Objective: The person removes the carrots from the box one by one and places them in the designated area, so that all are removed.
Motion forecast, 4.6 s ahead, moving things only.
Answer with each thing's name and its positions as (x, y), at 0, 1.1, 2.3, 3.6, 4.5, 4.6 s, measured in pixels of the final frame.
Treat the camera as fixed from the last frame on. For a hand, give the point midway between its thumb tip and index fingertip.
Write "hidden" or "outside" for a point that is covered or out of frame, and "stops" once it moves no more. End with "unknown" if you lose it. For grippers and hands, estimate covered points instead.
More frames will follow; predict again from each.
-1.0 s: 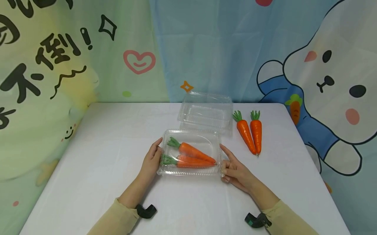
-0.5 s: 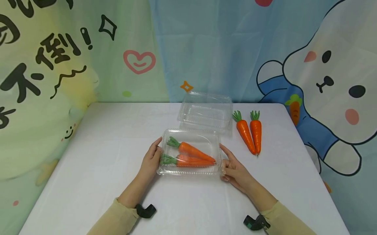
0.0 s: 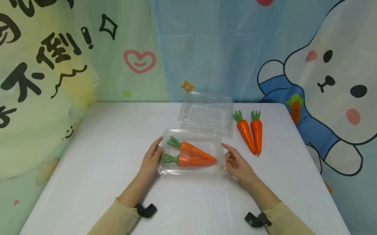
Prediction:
clear plastic clamshell box: (191, 152) (192, 151) (193, 144) (193, 139) stops
right hand: (226, 155) (229, 146) (226, 118) (222, 114) (192, 145) (192, 147)

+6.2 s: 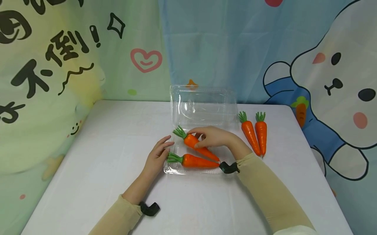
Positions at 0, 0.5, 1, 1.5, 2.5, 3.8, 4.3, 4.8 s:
orange toy carrot: (196, 144) (206, 132) (240, 130) (269, 130) (272, 135) (272, 136) (274, 139) (282, 140)
right hand: (195, 140) (207, 126) (240, 121) (269, 122) (273, 128) (275, 127) (271, 118) (251, 113)

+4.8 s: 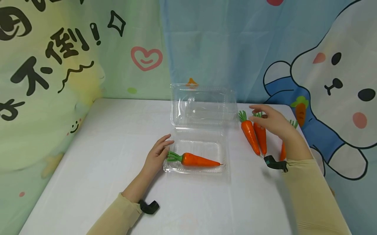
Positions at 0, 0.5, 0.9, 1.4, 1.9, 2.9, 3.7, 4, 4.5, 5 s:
orange toy carrot: (194, 160) (194, 160) (194, 160) (194, 160) (194, 160) (194, 160) (194, 160) (193, 158) (197, 146) (227, 122)
right hand: (251, 112) (236, 116) (221, 124) (205, 138) (195, 148) (191, 157) (191, 157) (191, 154) (197, 140) (230, 113)

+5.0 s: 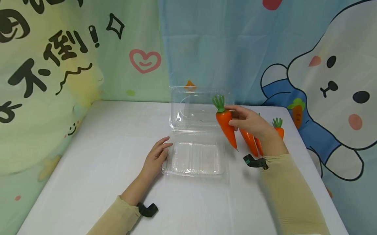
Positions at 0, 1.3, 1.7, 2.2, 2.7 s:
orange toy carrot: (279, 135) (279, 135) (279, 135) (269, 139) (269, 140)
orange toy carrot: (226, 123) (290, 134) (286, 138) (278, 139) (279, 140)
right hand: (229, 115) (295, 125) (289, 129) (279, 129) (281, 130)

